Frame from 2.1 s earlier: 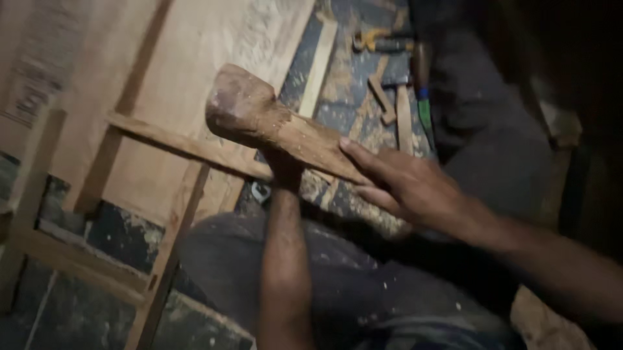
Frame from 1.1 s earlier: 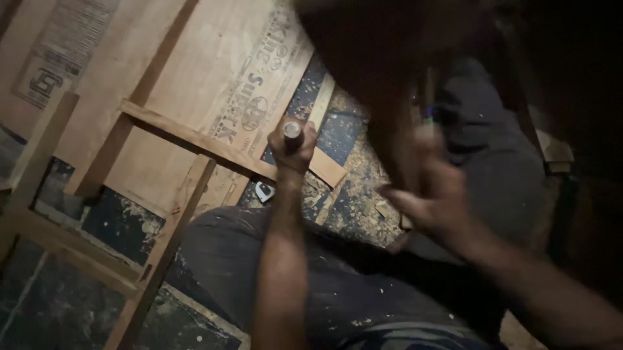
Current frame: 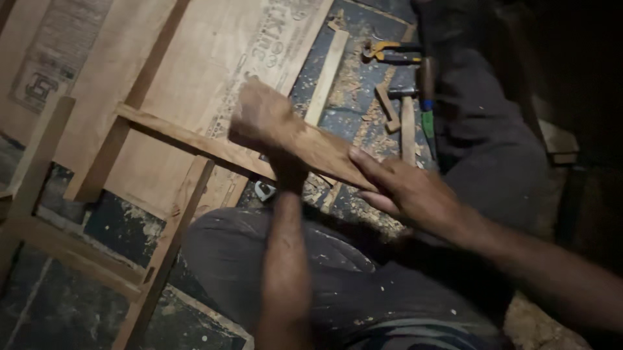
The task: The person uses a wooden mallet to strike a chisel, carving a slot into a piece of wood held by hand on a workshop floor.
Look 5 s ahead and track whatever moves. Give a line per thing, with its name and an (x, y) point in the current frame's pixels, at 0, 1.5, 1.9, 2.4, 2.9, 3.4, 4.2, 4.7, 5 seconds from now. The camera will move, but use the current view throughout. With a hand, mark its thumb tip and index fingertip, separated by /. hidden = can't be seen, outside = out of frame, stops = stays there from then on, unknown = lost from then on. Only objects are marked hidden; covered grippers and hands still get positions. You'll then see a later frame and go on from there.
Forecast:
wooden mallet: (311, 146) (315, 133) (322, 132) (311, 138) (376, 152) (404, 234) (404, 234) (404, 234) (389, 230)
wide steel chisel with blue collar: hidden hidden hidden hidden (284, 117) (350, 154) (336, 127) stops
green-bladed chisel with brown handle: (427, 102) (427, 102) (427, 102) (427, 102) (427, 102) (427, 102) (433, 100) (350, 118) (249, 127)
left hand: (308, 136)/(302, 140) (299, 140)/(294, 141) (302, 134)/(297, 134) (297, 137)/(292, 135) (304, 114)/(297, 118) (338, 117)/(346, 121) (236, 116)/(236, 105) (278, 108)/(266, 108) (270, 114)/(275, 121)
right hand: (365, 201)/(357, 150) (372, 202)/(368, 143) (369, 197)/(367, 140) (370, 199)/(361, 146) (394, 201)/(397, 155) (364, 198)/(371, 147) (432, 125)/(436, 113) (369, 159)/(367, 132) (336, 188)/(331, 162)

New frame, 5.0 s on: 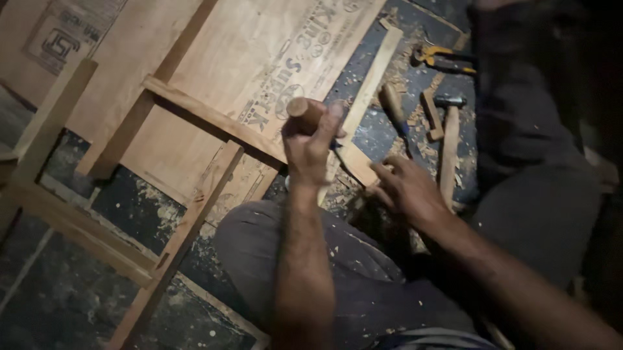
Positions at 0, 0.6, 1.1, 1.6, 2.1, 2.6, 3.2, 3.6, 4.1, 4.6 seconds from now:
wooden mallet: (421, 243) (421, 221) (436, 228) (496, 135) (364, 130) (356, 141) (360, 129) (564, 114) (563, 99) (412, 188)
green-bladed chisel with brown handle: (311, 119) (322, 127) (329, 129) (339, 146) hidden hidden hidden (324, 143) (320, 150) (365, 101)
left hand: (334, 107)/(332, 115) (346, 112)/(336, 124) (358, 117)/(347, 130) (356, 135)/(345, 144) (349, 129)/(337, 134) (342, 127)/(331, 124) (350, 127)/(342, 127) (348, 134)/(335, 140) (345, 139)/(330, 144) (378, 105)/(371, 106)
right hand: (374, 193)/(373, 165) (423, 252)/(428, 206) (436, 244)/(434, 213) (488, 238)/(511, 171) (423, 212)/(409, 163) (427, 205)/(406, 166) (424, 208)/(408, 167) (445, 204)/(438, 154) (458, 194)/(470, 163) (426, 237)/(426, 204)

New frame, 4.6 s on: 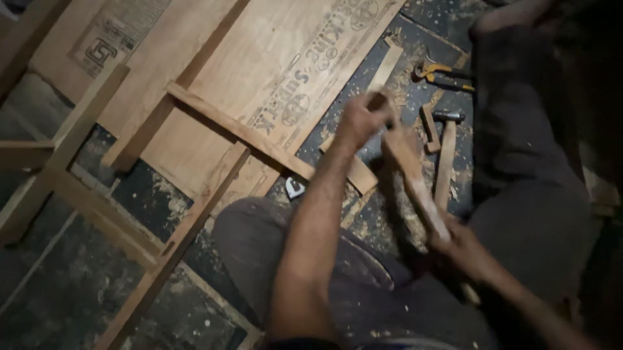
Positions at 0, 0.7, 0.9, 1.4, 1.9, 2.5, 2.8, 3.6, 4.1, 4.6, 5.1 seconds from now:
wooden mallet: (419, 194) (426, 210) (427, 210) (430, 184) (412, 165) (383, 133) (364, 113) (377, 107) (376, 125) (580, 130) (507, 112)
green-bladed chisel with brown handle: (376, 103) (303, 128) (304, 127) (303, 127) (316, 126) (322, 126) (322, 128) (324, 133) (331, 138) (339, 143) (343, 153)
left hand: (388, 109)/(382, 110) (325, 112)/(322, 124) (325, 112)/(322, 123) (326, 112)/(322, 125) (342, 117)/(335, 128) (346, 119)/(336, 131) (350, 127)/(346, 129) (345, 125)/(339, 128) (356, 140)/(347, 143) (360, 136)/(352, 141) (361, 145)/(350, 150)
right hand: (430, 241)/(431, 209) (428, 249)/(433, 215) (428, 248)/(433, 214) (443, 235)/(443, 217) (479, 182)/(494, 138) (451, 169)/(450, 104) (428, 177)/(412, 127) (442, 159)/(418, 112) (435, 183)/(418, 136) (477, 197)/(508, 138) (456, 188)/(476, 145)

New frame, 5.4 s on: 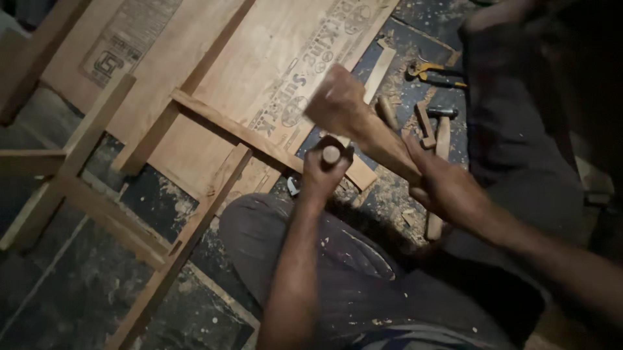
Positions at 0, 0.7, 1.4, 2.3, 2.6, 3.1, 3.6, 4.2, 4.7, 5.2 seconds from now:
wooden mallet: (378, 139) (422, 207) (425, 211) (381, 157) (419, 147) (507, 149) (408, 147) (529, 135) (370, 155) (410, 203)
green-bladed chisel with brown handle: (330, 157) (304, 157) (302, 146) (319, 162) (323, 167) (326, 146) (312, 159) (328, 160) (312, 160) (294, 160)
left hand: (354, 147)/(346, 146) (325, 153)/(317, 147) (328, 137)/(318, 141) (338, 154)/(329, 149) (343, 164)/(335, 154) (347, 139)/(337, 144) (331, 158)/(329, 152) (346, 154)/(338, 155) (343, 156)/(337, 151) (326, 149)/(318, 143)
right hand: (417, 194)/(416, 147) (421, 234)/(422, 217) (425, 232)/(437, 224) (404, 210)/(405, 154) (435, 204)/(443, 154) (454, 172)/(459, 117) (423, 197)/(432, 143) (463, 210)/(458, 187) (393, 198)/(395, 147) (413, 215)/(411, 209)

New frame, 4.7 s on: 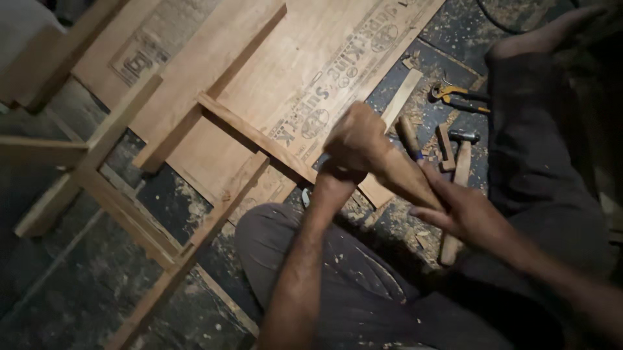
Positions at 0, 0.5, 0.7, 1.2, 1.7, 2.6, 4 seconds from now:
wooden mallet: (394, 170) (431, 220) (430, 222) (432, 224) (430, 218) (365, 160) (387, 149)
green-bladed chisel with brown handle: (335, 172) (317, 171) (327, 148) (323, 163) (319, 163) hidden hidden
left hand: (365, 168)/(359, 163) (351, 162)/(343, 155) (348, 142)/(325, 135) (349, 148)/(337, 152) (344, 153)/(332, 153) (359, 168)/(348, 161) (367, 156)/(360, 149)
right hand: (417, 216)/(421, 164) (435, 234)/(432, 226) (434, 235)/(430, 226) (434, 237)/(435, 222) (433, 234)/(433, 219) (420, 203)/(412, 140) (418, 195)/(422, 141)

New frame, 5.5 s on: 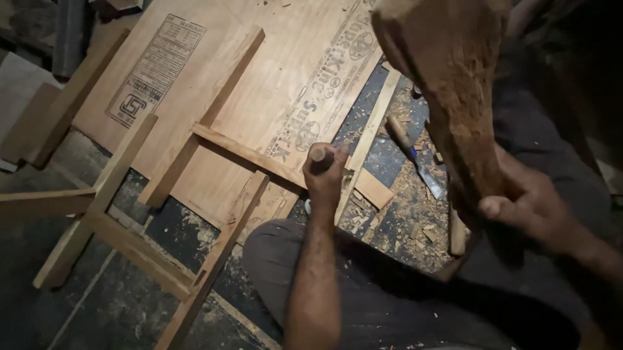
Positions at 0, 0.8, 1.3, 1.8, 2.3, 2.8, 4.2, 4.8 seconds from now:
wooden mallet: (462, 126) (372, 109) (377, 167) (407, 159) (478, 161) (423, 189) (390, 163) (433, 254)
green-bladed chisel with brown handle: (320, 158) (330, 159) (327, 162) (323, 165) (319, 168) hidden (344, 172) (356, 120)
left hand: (345, 148)/(336, 157) (352, 153)/(342, 154) (354, 162)/(346, 152) (352, 128)/(358, 119) (345, 154)/(337, 162) (375, 170)/(365, 175) (363, 167)/(355, 158) (374, 122)/(367, 120)
right hand: (479, 203)/(474, 136) (413, 184)/(415, 103) (404, 200)/(395, 143) (434, 207)/(438, 156) (496, 217)/(502, 168) (440, 228)/(444, 179) (420, 213)/(426, 165) (448, 274)/(445, 267)

